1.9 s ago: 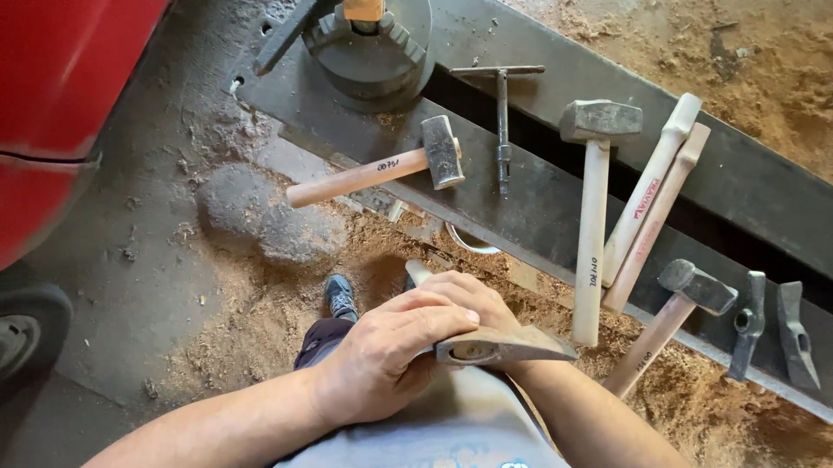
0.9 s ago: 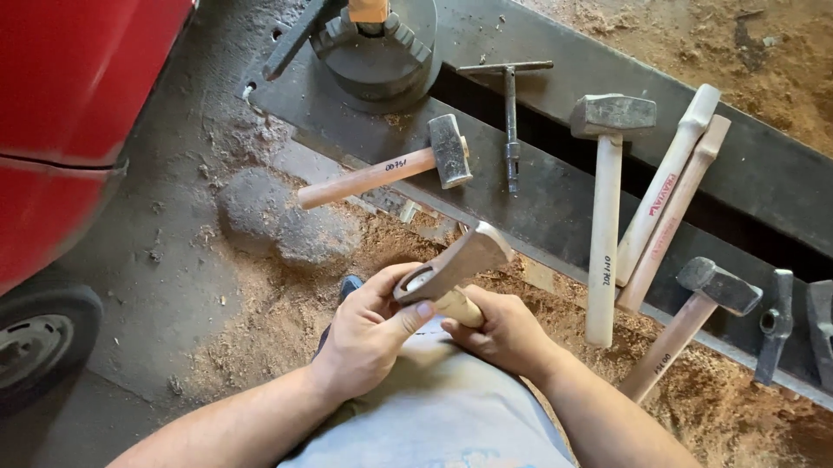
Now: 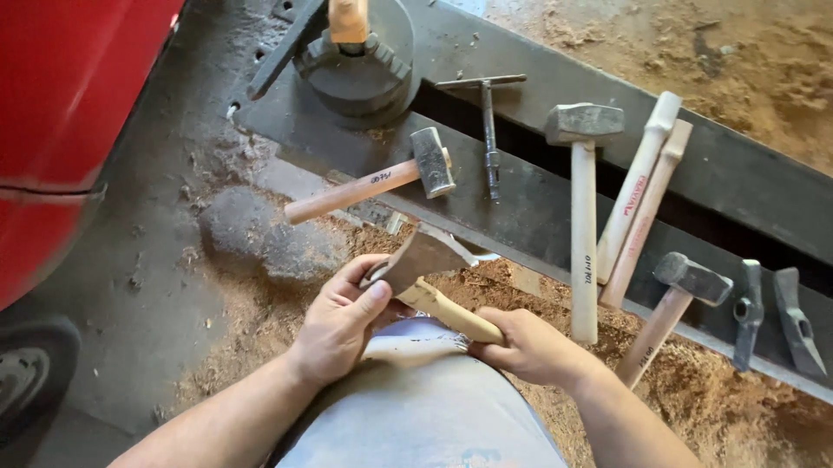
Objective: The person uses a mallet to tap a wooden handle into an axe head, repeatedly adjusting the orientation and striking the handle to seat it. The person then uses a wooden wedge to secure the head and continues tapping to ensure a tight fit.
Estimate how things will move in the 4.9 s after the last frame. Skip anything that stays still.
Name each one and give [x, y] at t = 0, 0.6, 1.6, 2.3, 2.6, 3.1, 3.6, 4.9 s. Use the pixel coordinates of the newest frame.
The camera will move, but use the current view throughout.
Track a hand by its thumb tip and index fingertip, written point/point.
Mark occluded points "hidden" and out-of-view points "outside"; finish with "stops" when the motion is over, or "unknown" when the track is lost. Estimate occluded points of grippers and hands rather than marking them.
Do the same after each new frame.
axe with pale wooden handle: [440, 307] [476, 299] [213, 191] [270, 268] [308, 240] [316, 232] [316, 227] [308, 255]
small sledge mallet with pinkish wooden handle: [380, 181] [380, 181] [380, 181] [401, 212] [414, 214] [409, 211] [410, 207] [403, 204]
left hand: [386, 288]/[396, 263] [387, 259]/[399, 244] [254, 221]/[255, 205] [270, 291]/[264, 291] [306, 259]/[304, 257] [316, 248]/[310, 255] [312, 247]/[306, 250] [308, 279]/[305, 277]
right hand: [469, 351]/[479, 347] [475, 358]/[481, 373] [279, 267]/[294, 242] [399, 217]/[381, 176] [415, 204]/[398, 181] [411, 198]/[393, 177] stops

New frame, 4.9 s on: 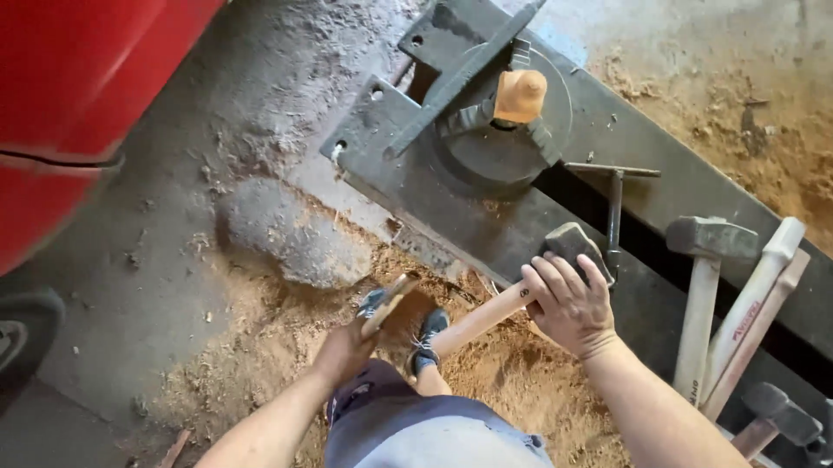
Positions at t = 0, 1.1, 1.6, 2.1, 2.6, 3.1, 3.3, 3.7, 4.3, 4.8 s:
axe with pale wooden handle: [381, 312] [400, 415] [450, 447] outside outside outside outside outside [406, 467] [410, 427]
small sledge mallet with pinkish wooden handle: [518, 294] [518, 311] [531, 302] stops
left hand: [382, 343]/[373, 334] outside outside outside [424, 454]/[436, 444] [443, 454]/[437, 451] outside/[436, 457] outside/[435, 463] [453, 460]/[427, 448] [427, 426]/[411, 424]
right hand: [529, 291]/[521, 268] [538, 330]/[536, 299] [529, 372]/[567, 317] outside/[576, 467] outside outside outside outside outside [466, 465]/[466, 437]

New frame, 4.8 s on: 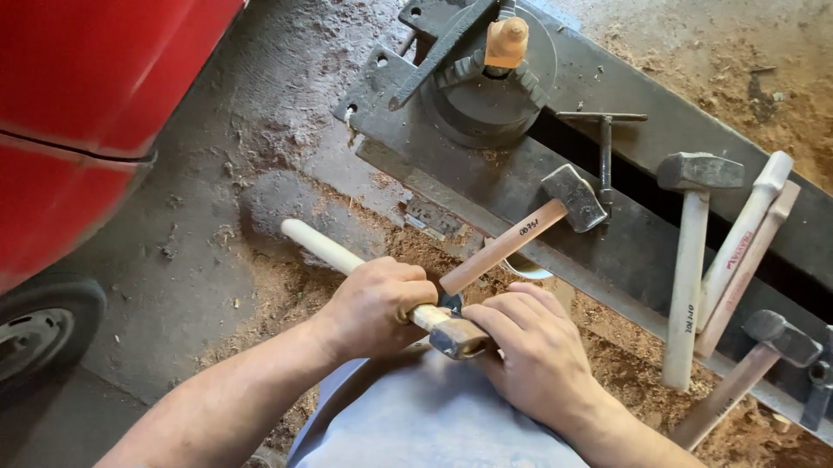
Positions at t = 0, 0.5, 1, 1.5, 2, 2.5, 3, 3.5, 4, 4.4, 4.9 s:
axe with pale wooden handle: [419, 313] [425, 315] [431, 258] [439, 280] [385, 284] [393, 252] [389, 252] [386, 254] [373, 263] [363, 279] [369, 256]
small sledge mallet with pinkish wooden handle: [523, 231] [523, 231] [523, 231] [523, 231] [523, 231] [502, 232] [499, 236] [500, 234] [498, 233] stops
left hand: [434, 317]/[421, 313] [441, 328]/[423, 316] [365, 271]/[368, 253] [385, 330]/[388, 307] [354, 335]/[354, 328] [372, 295]/[365, 290] [375, 284]/[368, 286] [374, 286]/[367, 280] [354, 298]/[346, 294] [351, 315]/[341, 308] [353, 290]/[352, 296]
right hand: [467, 338]/[465, 314] [449, 356]/[480, 347] [521, 278]/[498, 275] [531, 269]/[528, 238] [487, 246]/[498, 208] [491, 245]/[501, 203] [495, 244]/[500, 203] [494, 240]/[500, 201] [493, 240]/[501, 201] [494, 242]/[502, 199] [491, 233]/[498, 200]

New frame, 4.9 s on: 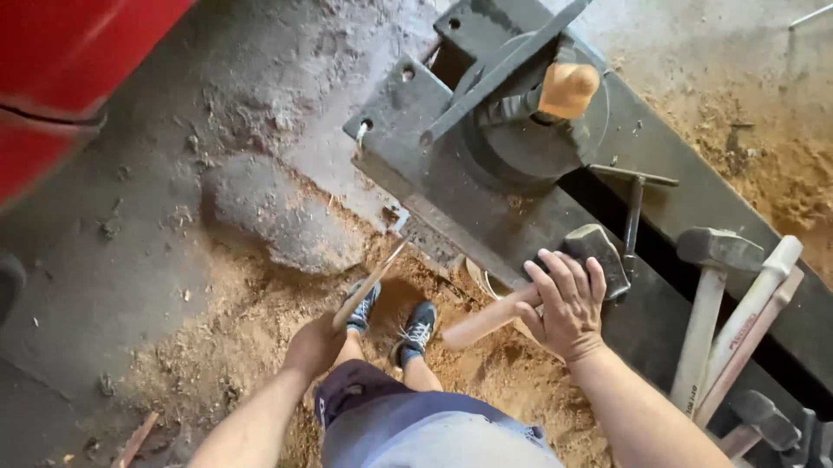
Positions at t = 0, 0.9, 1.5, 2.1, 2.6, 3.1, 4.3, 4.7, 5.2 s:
axe with pale wooden handle: [366, 287] [387, 277] [375, 312] [402, 346] [446, 403] [426, 414] [405, 389] [421, 398] [423, 388]
small sledge mallet with pinkish wooden handle: [523, 300] [522, 300] [525, 304] [533, 318] [554, 305] stops
left hand: [345, 325]/[341, 329] [367, 322]/[362, 312] [354, 350]/[355, 345] [389, 411]/[355, 422] [409, 403]/[387, 410] [437, 356]/[424, 358] [405, 362]/[411, 353] [420, 396]/[425, 381] [356, 429]/[332, 418]
right hand: [518, 305]/[528, 265] [511, 309]/[526, 264] [520, 307]/[530, 268] [523, 315]/[540, 283] [510, 467]/[513, 441] outside outside/[430, 457] outside/[462, 425] [532, 394]/[505, 353]

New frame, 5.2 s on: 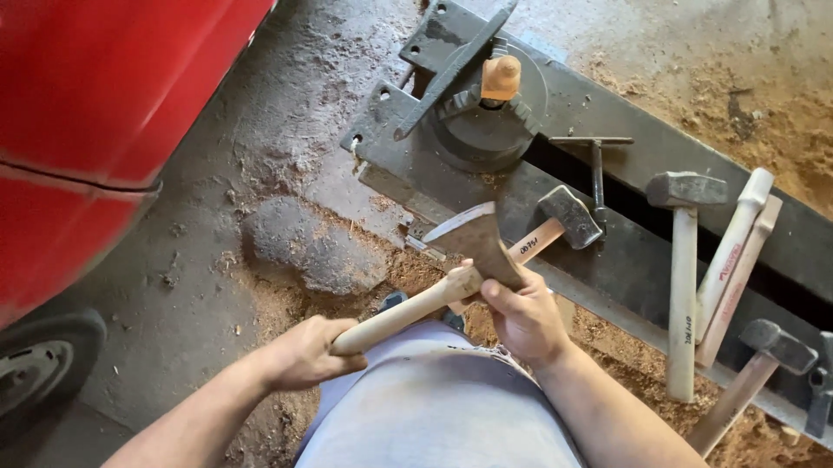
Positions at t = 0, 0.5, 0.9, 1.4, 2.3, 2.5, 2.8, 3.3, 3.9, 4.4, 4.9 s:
axe with pale wooden handle: [410, 312] [371, 291] [390, 277] [378, 299] [398, 303] [411, 308] [410, 325] [400, 325] [406, 334] [317, 319] [293, 369]
left hand: [364, 364]/[343, 356] [334, 355]/[334, 357] [357, 340]/[360, 334] [341, 367]/[340, 354] [351, 378]/[359, 365] [346, 383]/[343, 372] [346, 372]/[333, 370] [368, 333]/[374, 316] [361, 354]/[376, 334] [111, 367]/[78, 300] outside/[120, 443]
right hand: [487, 289]/[467, 268] [470, 299]/[464, 289] [490, 314]/[485, 306] [495, 317]/[489, 308] [494, 285]/[498, 248] [494, 285]/[465, 289] [468, 312]/[468, 315] [437, 364]/[438, 301] [441, 357]/[440, 331] [467, 323]/[449, 300] [411, 327]/[396, 306]

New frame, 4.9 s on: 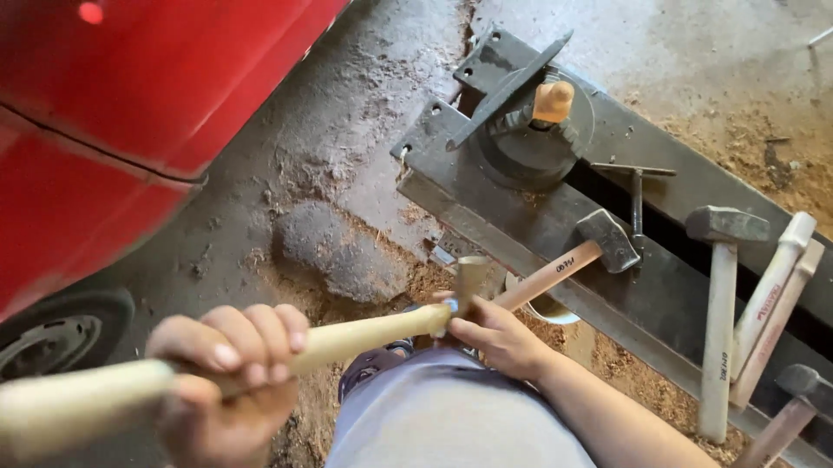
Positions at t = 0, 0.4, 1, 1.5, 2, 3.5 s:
axe with pale wooden handle: [351, 338] [303, 219] [336, 178] [345, 168] [310, 230] [423, 290]
left hand: [190, 388]/[230, 362] [301, 249]/[292, 248] [359, 184]/[356, 194] [370, 182]/[368, 190] [141, 207]/[177, 201] [439, 285]/[439, 288]
right hand: [450, 321]/[435, 301] [477, 325]/[470, 323] [472, 320]/[479, 338] [471, 320]/[480, 331] [486, 278]/[465, 256] [534, 266]/[525, 275]

